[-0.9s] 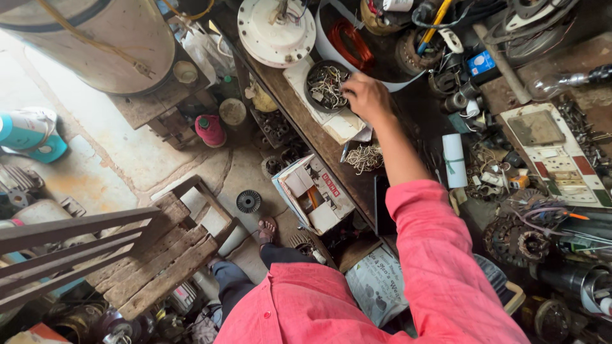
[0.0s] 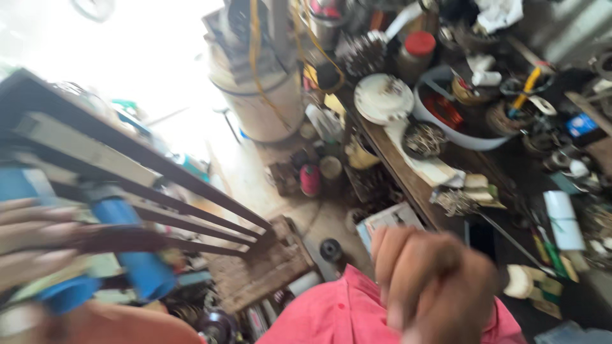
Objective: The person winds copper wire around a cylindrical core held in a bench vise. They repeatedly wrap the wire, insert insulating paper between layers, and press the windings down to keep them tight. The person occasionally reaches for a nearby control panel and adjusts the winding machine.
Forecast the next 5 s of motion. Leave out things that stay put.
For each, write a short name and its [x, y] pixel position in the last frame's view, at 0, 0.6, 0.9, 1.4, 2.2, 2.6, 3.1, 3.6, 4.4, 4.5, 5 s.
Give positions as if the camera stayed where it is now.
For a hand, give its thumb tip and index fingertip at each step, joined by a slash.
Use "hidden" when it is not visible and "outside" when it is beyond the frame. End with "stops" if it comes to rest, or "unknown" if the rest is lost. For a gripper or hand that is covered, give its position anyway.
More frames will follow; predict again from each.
copper wire coil: hidden hidden hidden hidden [55, 318] [86, 295] [88, 290] [102, 302] [126, 324] [120, 332] [116, 335]
right hand: [409, 302]/[412, 301] [295, 328]/outside outside outside outside [191, 283]/[188, 291] [148, 270]/[148, 278] [118, 264]/[117, 265] [169, 312]/[174, 305] [173, 321]/[178, 308] [168, 316]/[169, 314]

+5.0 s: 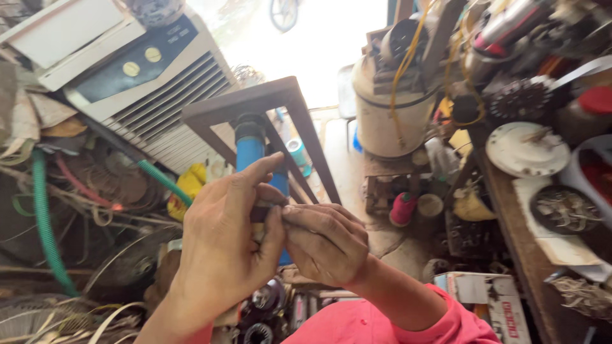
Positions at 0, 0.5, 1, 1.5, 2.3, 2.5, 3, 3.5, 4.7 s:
copper wire coil: [262, 212] hidden hidden hidden hidden hidden hidden [367, 145] [355, 152]
left hand: [275, 212]/[277, 154] [274, 183]/[270, 116] [272, 178]/[273, 122] [278, 182]/[270, 133] [286, 193]/[274, 150] [287, 196]/[275, 150] [352, 216]/[370, 136] [332, 138]/[384, 80] [317, 145]/[339, 107]
right hand: [283, 230]/[288, 226] [295, 200]/[296, 193] [297, 167]/[298, 160] [298, 177]/[294, 166] [312, 177]/[307, 172] [321, 181]/[326, 177] [349, 218]/[369, 209] [366, 191]/[388, 171] [354, 189]/[376, 192]

